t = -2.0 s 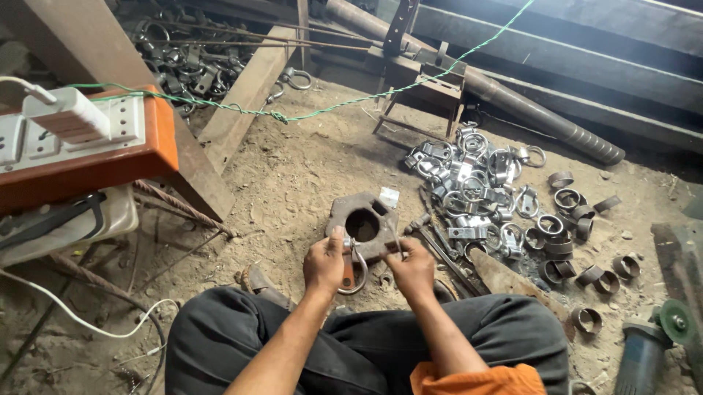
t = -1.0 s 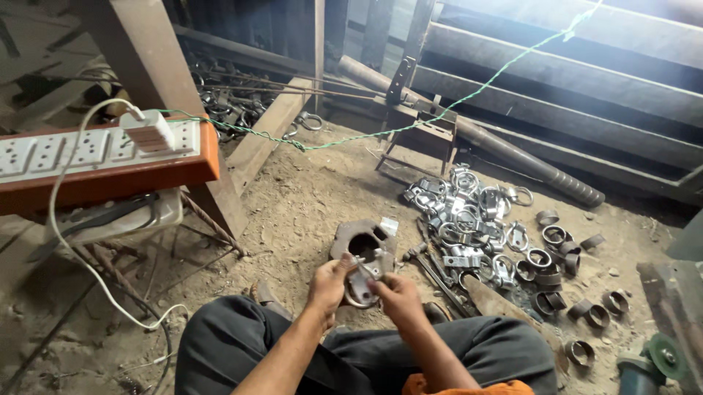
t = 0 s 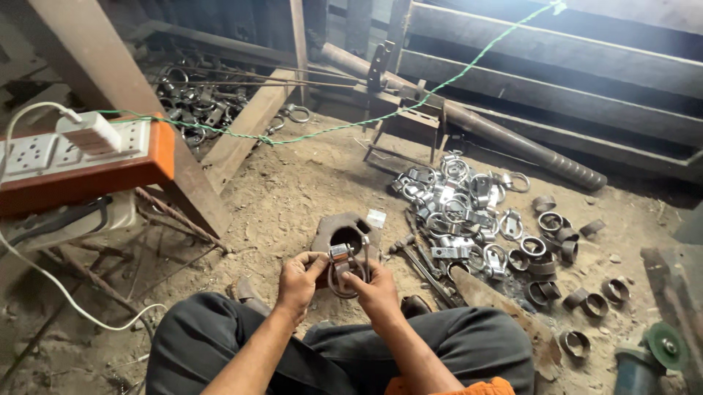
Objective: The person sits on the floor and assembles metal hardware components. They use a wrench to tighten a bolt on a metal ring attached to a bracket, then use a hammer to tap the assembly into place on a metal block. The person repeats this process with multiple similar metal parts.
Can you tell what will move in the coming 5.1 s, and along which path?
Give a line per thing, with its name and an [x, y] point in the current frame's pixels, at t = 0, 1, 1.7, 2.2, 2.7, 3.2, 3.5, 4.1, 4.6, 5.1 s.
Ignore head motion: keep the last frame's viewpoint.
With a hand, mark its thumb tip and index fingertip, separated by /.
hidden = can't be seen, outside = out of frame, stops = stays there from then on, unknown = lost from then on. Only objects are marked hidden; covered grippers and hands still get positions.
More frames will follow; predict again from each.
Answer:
U-shaped steel shackle ring: [346, 279] [341, 301] hidden hidden [336, 295] hidden hidden hidden hidden hidden
shiny folded metal bracket: [342, 266] [344, 274] [353, 281] [359, 286] [339, 273] [313, 249] [323, 248] [324, 257] [333, 264] [332, 262]
small open-ended wrench: [366, 252] [355, 256] hidden hidden [363, 255] [372, 271] [360, 265] [373, 283] [383, 286] [383, 286]
ball-peen hammer: [424, 270] [424, 270] [424, 270] [424, 270] [424, 270] [424, 270] [424, 270] [424, 270] [411, 253] [416, 246]
steel bolt: [333, 253] hidden hidden [330, 282] [331, 296] [331, 311] [331, 311] hidden hidden hidden
left hand: [324, 255]/[330, 257] [333, 271]/[334, 275] unknown

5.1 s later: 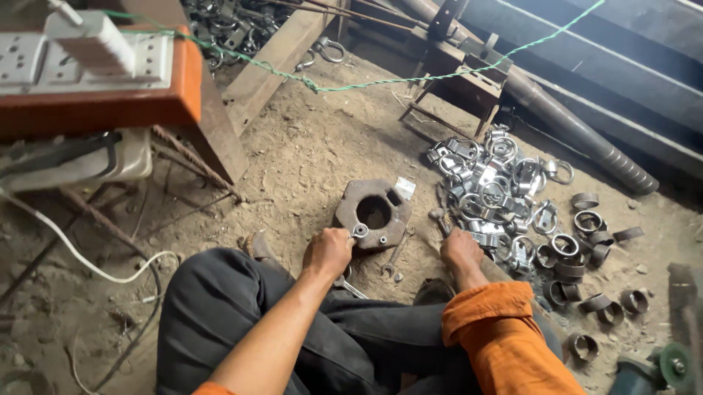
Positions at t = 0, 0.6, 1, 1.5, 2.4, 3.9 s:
shiny folded metal bracket: [358, 232] [354, 233] [354, 233] [356, 235] [353, 231] [343, 230]
ball-peen hammer: [445, 227] [400, 220] [390, 213] [393, 226] [390, 227] [408, 218]
left hand: [353, 239]/[346, 241] [346, 242]/[343, 244] [344, 242]/[344, 245] [342, 243]/[345, 244] [344, 239]/[342, 241] [342, 226]/[351, 233]
right hand: [452, 233]/[455, 236] [406, 234]/[397, 224] [393, 229]/[390, 223] [398, 228]/[396, 237] [396, 227]/[403, 251] [412, 218]/[414, 230]

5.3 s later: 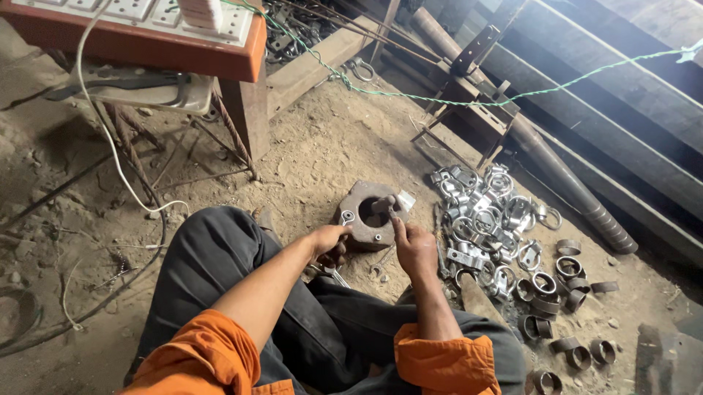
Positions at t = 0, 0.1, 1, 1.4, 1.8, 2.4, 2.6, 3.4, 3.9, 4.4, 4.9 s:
U-shaped steel shackle ring: [329, 261] [329, 261] [329, 261] [329, 261] [329, 261] [329, 261] [329, 261] [329, 261] [352, 243] [375, 226] [359, 228]
shiny folded metal bracket: [346, 218] [344, 221] [345, 220] [346, 221] [336, 216] [313, 215] [313, 216] [314, 223] [308, 226] [302, 229] [295, 232]
ball-peen hammer: [392, 217] [391, 215] [381, 211] [379, 221] [406, 231] [400, 229] [401, 228] [397, 232] [415, 216] [397, 207] [398, 222]
left hand: [351, 228]/[348, 242] [349, 230]/[346, 243] [338, 236]/[335, 239] [340, 235]/[332, 239] [332, 225]/[329, 232] [304, 223]/[301, 217] [305, 221]/[305, 211] [310, 242]/[311, 243] [322, 226]/[322, 232] [362, 207]/[360, 204] [343, 194]/[355, 202]
right hand: [396, 218]/[401, 238] [395, 216]/[399, 233] [384, 216]/[385, 227] [384, 223]/[390, 235] [406, 239]/[416, 241] [401, 239]/[414, 239] [400, 237]/[415, 239] [396, 238]/[410, 240] [409, 225]/[419, 224] [390, 217]/[389, 223] [382, 232]/[386, 224]

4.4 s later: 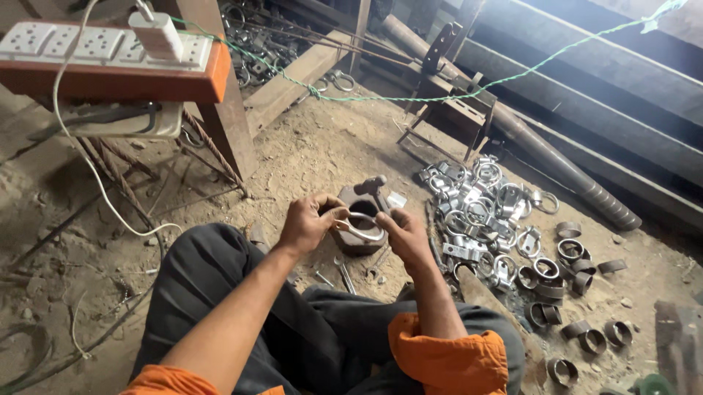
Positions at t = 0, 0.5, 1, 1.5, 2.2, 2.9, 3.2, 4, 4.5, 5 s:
U-shaped steel shackle ring: [364, 227] [348, 231] [354, 215] [348, 214] [349, 212] [332, 225] [332, 226] [333, 213] [362, 207] [377, 209]
ball-peen hammer: [383, 206] [383, 221] [389, 217] [414, 217] [415, 224] [400, 230] [402, 229] [408, 228] [411, 230] [396, 231]
left hand: [347, 210]/[345, 208] [330, 201]/[342, 207] [343, 214]/[346, 213] [337, 215]/[341, 215] [338, 214]/[341, 214] [330, 227]/[327, 215] [334, 240]/[321, 210] [322, 205]/[329, 207] [357, 202]/[357, 198] [370, 201]/[373, 200]
right hand: [377, 217]/[378, 223] [369, 231]/[372, 224] [373, 216]/[376, 218] [401, 214]/[401, 220] [402, 240]/[400, 243] [389, 239]/[392, 252] [390, 237]/[391, 246] [395, 232]/[397, 243] [396, 234]/[398, 248] [389, 242]/[385, 249]

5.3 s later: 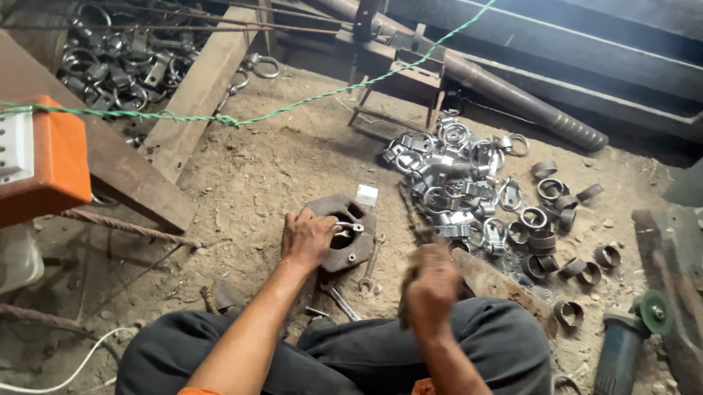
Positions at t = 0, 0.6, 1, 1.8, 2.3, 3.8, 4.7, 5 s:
U-shaped steel shackle ring: [346, 228] [347, 227] [346, 224] [339, 232] [344, 229] [347, 227] [317, 267] [332, 273]
ball-peen hammer: [423, 225] [420, 233] [524, 208] [415, 231] [412, 234] [453, 223] [356, 312] [356, 312]
left hand: [339, 226]/[335, 227] [341, 227]/[337, 226] [340, 227]/[335, 230] [331, 223]/[330, 218] [341, 243]/[338, 238] [337, 223]/[339, 224] [290, 270]/[305, 271] [309, 275]/[322, 276]
right hand: [423, 252]/[408, 253] [409, 258]/[400, 249] [474, 246]/[455, 241] [405, 246]/[398, 241] [400, 247]/[393, 247] [435, 243]/[422, 241] [361, 269]/[353, 255] [347, 275]/[339, 265]

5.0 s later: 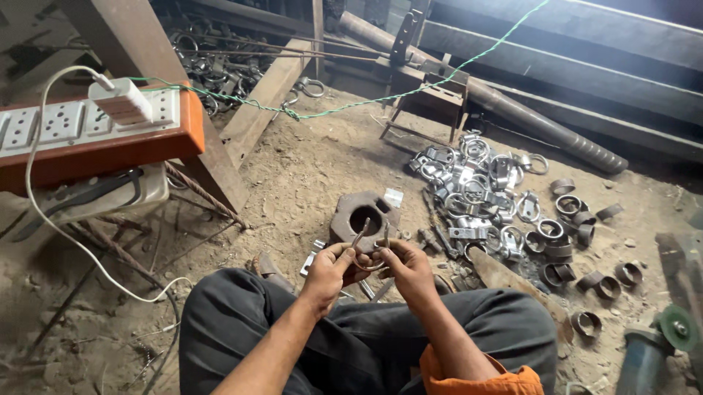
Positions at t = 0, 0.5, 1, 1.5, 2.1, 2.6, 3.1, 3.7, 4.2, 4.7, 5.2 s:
U-shaped steel shackle ring: [370, 248] [369, 246] [382, 247] [386, 248] [383, 261] [377, 266] [374, 274] [374, 267] [374, 264] [373, 259] [356, 244]
shiny folded metal bracket: [311, 259] [311, 259] [322, 255] [318, 230] [365, 247] [360, 254] [344, 245] [352, 227] [355, 215] [352, 209] [339, 200]
left hand: [351, 247]/[361, 250] [350, 249]/[358, 249] [322, 257]/[312, 247] [319, 239]/[303, 233] [349, 239]/[360, 231] [355, 242]/[334, 219] [350, 234]/[340, 218] [365, 236]/[366, 245] [370, 233]/[373, 229] [370, 235]/[369, 225] [359, 225]/[354, 225]
right hand: [383, 250]/[376, 243] [383, 243]/[375, 239] [396, 233]/[390, 234] [399, 231]/[388, 238] [392, 238]/[379, 247] [386, 244]/[376, 249] [373, 255]/[365, 260] [385, 244]/[377, 240] [389, 240]/[382, 241] [392, 238]/[385, 235] [397, 250]/[401, 244]

